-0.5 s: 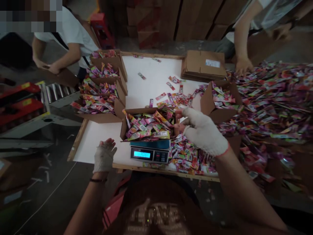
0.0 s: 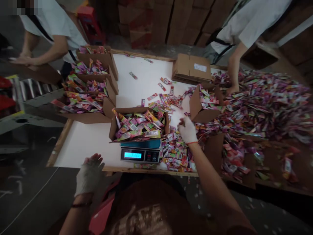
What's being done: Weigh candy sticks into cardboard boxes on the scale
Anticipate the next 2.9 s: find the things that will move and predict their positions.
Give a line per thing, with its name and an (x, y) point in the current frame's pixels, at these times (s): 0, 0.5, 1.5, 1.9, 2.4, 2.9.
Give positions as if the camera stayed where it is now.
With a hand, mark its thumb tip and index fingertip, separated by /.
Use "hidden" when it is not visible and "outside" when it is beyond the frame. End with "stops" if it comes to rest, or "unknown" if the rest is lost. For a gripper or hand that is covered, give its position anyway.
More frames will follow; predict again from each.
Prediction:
handful of candy sticks: hidden hidden hidden (185, 140) (137, 119) hidden
left hand: (89, 158)/(97, 156) (104, 153)/(108, 152) unknown
right hand: (176, 126)/(175, 122) (193, 135)/(194, 136) unknown

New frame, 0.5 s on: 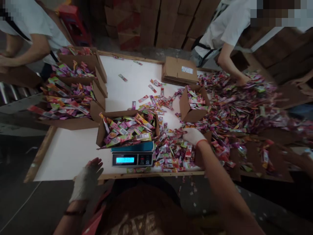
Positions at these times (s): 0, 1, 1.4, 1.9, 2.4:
handful of candy sticks: hidden hidden (176, 140) (127, 123) hidden

